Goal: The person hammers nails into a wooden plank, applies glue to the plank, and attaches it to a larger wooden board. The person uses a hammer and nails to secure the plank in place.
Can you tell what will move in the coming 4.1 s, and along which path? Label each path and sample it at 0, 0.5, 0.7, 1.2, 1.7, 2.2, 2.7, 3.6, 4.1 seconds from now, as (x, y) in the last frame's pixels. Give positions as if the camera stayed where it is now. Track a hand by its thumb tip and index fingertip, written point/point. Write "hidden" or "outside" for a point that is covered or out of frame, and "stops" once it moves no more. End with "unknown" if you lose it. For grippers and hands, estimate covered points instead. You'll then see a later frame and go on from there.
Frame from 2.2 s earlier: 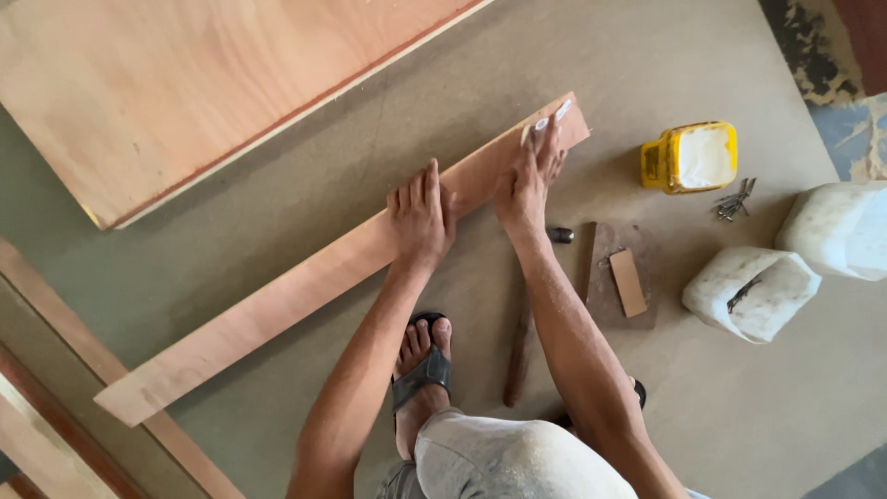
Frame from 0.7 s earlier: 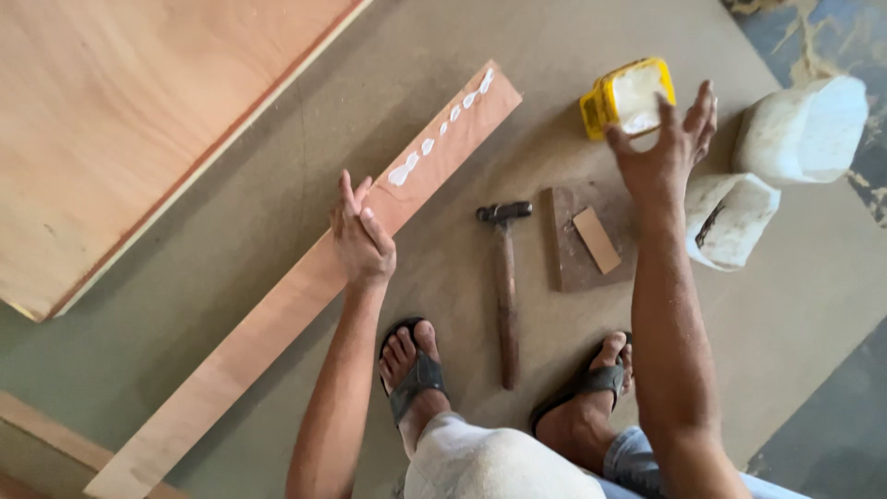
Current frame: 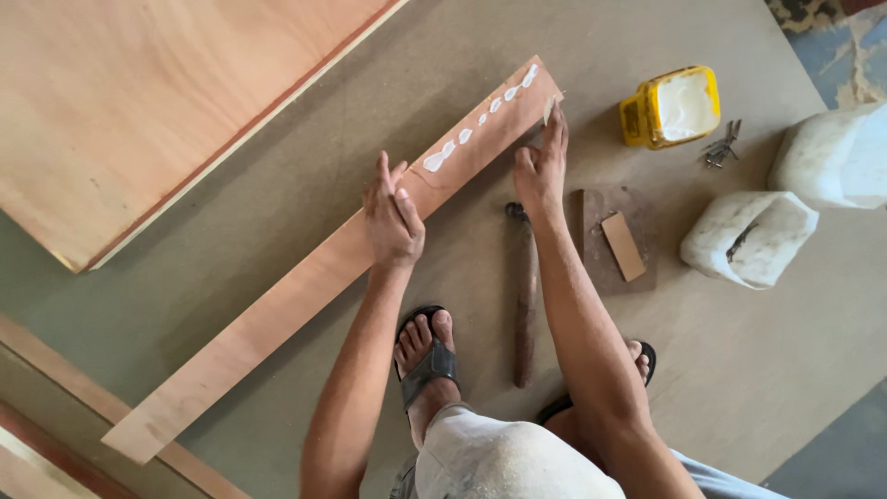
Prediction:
left hand: (402, 187)/(379, 152) (400, 189)/(379, 155) (397, 192)/(379, 157) (392, 195)/(377, 159) (396, 191)/(383, 155) (392, 191)/(378, 156) (393, 194)/(378, 158) (367, 201)/(358, 159) (389, 204)/(353, 164)
right hand: (531, 153)/(557, 101) (498, 163)/(528, 116) (468, 189)/(496, 141) (430, 239)/(448, 186) (643, 140)/(705, 93) (644, 163)/(681, 122) (523, 147)/(552, 97) (420, 230)/(434, 173) (436, 218)/(397, 150)

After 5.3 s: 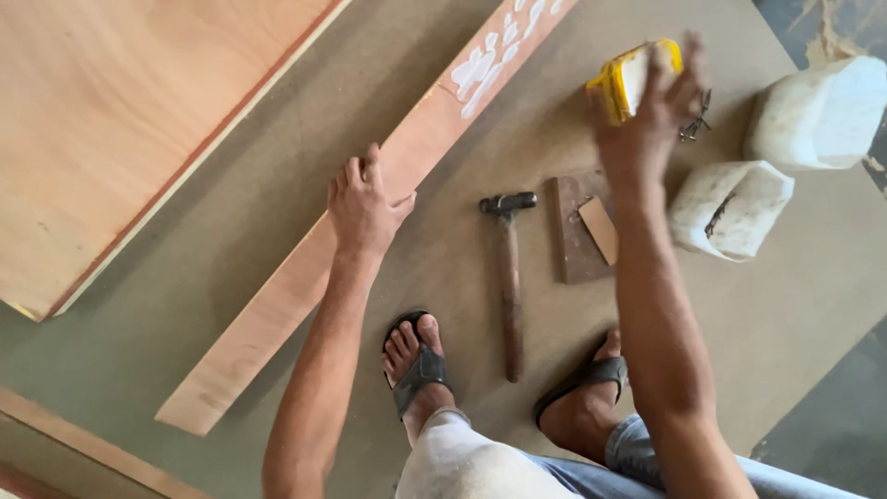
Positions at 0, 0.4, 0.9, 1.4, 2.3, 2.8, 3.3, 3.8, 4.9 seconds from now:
long narrow wooden plank: (402, 165) (413, 164) (393, 199) (386, 183) (384, 173) (390, 170) (385, 169) stops
left hand: (410, 195)/(371, 145) (420, 202)/(369, 147) (389, 241)/(348, 192) (368, 240)/(324, 201) (371, 229)/(322, 189) (366, 227)/(325, 188) (381, 222)/(328, 184) (379, 212)/(329, 173) (373, 218)/(321, 183)
right hand: (593, 101)/(650, 45) (618, 122)/(660, 88) (572, 184)/(603, 145) (470, 134)/(493, 89) (417, 141)/(445, 88) (363, 194)/(390, 141) (526, 125)/(575, 74) (618, 133)/(661, 100) (459, 132)/(478, 79)

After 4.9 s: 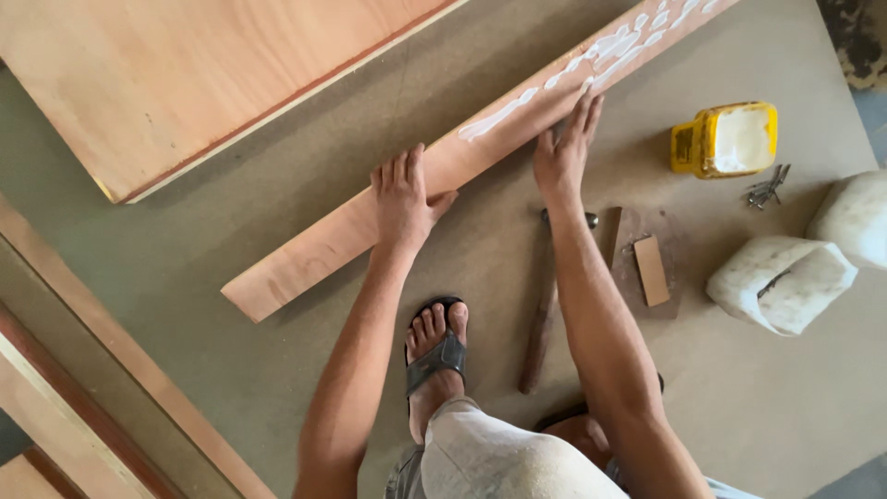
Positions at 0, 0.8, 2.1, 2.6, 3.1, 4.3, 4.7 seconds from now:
long narrow wooden plank: (482, 141) (479, 148) (492, 133) (499, 128) (489, 135) (494, 136) (485, 135)
left hand: (453, 192)/(418, 145) (448, 199)/(419, 141) (468, 183)/(439, 131) (467, 183)/(441, 128) (460, 185)/(435, 132) (428, 207)/(398, 155) (427, 204)/(398, 153)
right hand: (551, 132)/(589, 84) (489, 219)/(488, 157) (628, 181)/(647, 146) (577, 102)/(621, 58) (504, 145)/(545, 100) (542, 153)/(579, 97) (506, 186)/(524, 129)

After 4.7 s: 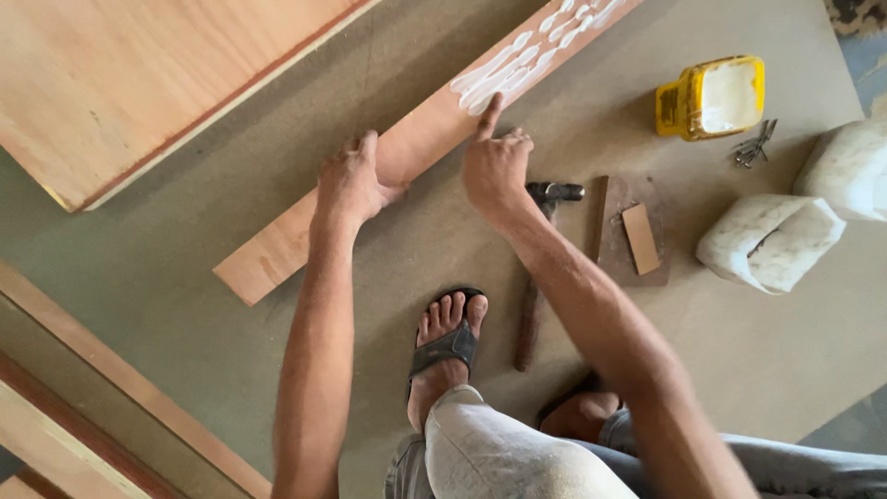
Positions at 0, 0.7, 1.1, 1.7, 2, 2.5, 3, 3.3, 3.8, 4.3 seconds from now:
long narrow wooden plank: (460, 109) (491, 88) (540, 31) (544, 33) (550, 32) (579, 8) (578, 10) (577, 13) (567, 37) (577, 21)
left hand: (406, 187)/(372, 135) (437, 164)/(403, 118) (488, 124)/(450, 67) (436, 140)/(399, 143) (431, 153)/(405, 152) (473, 132)/(494, 147) (478, 134)/(498, 155) (483, 133)/(499, 155) (484, 135)/(501, 159) (483, 137)/(498, 149)
right hand: (487, 162)/(501, 101) (554, 146)/(553, 104) (676, 138)/(735, 101) (687, 134)/(737, 92) (658, 132)/(702, 108) (559, 81)/(593, 22) (546, 50)/outside (529, 96)/(555, 32) (504, 154)/(533, 94) (637, 141)/(704, 93)

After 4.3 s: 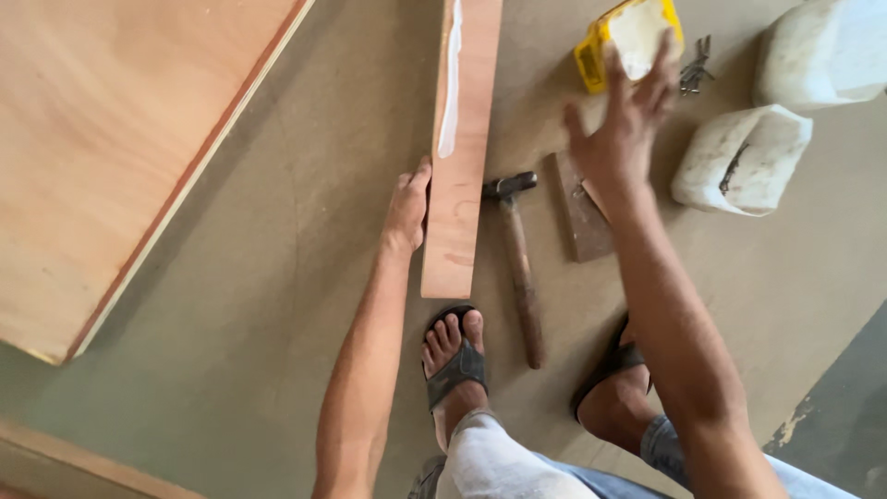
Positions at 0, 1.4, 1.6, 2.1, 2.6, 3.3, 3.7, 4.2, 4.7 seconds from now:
long narrow wooden plank: (471, 19) outside outside (469, 5) (463, 23) (466, 8) (465, 13) (464, 12) outside
left hand: (426, 161)/(447, 165) (424, 148)/(447, 159) (421, 147)/(445, 160) (422, 146)/(443, 164) (423, 152)/(440, 160) (420, 151)/(437, 154) (420, 151)/(442, 158) (419, 155)/(429, 161) (419, 151)/(443, 166)
right hand: (573, 113)/(617, 45) (512, 75)/outside (510, 47)/outside (493, 119)/(483, 41) (496, 182)/(482, 120) (584, 98)/(635, 23) (613, 108)/(656, 59) (567, 66)/(584, 32) (478, 40)/outside

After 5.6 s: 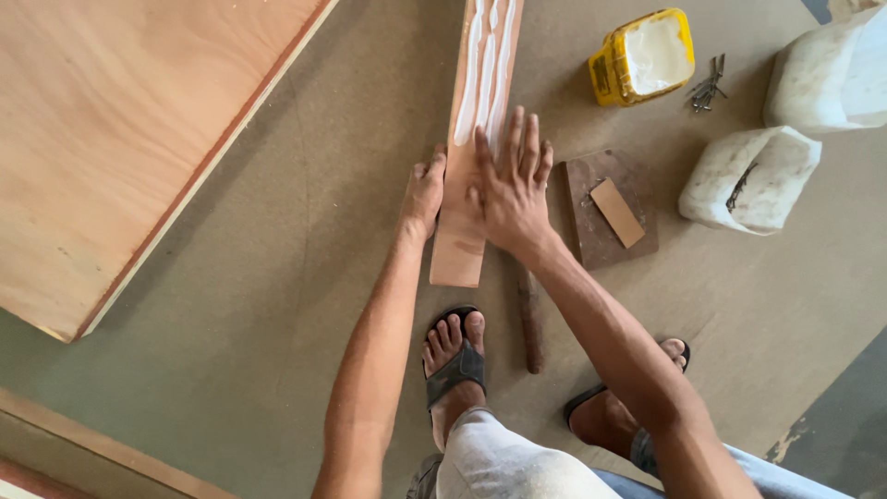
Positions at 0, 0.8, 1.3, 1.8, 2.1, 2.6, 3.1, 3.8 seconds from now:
long narrow wooden plank: (492, 17) outside outside outside (524, 4) (523, 14) (520, 34) (520, 62)
left hand: (438, 148)/(456, 158) (476, 111)/(503, 114) (468, 141)/(503, 143) (475, 136)/(512, 140) (470, 133)/(511, 137) (468, 139)/(514, 144) (467, 141)/(507, 140) (468, 139)/(509, 139)
right hand: (474, 186)/(483, 127) (473, 222)/(559, 159) (549, 145)/(634, 93) (615, 107)/(661, 68) (630, 143)/(652, 94) (519, 120)/(513, 59) (508, 181)/(508, 125) (512, 258)/(511, 223)

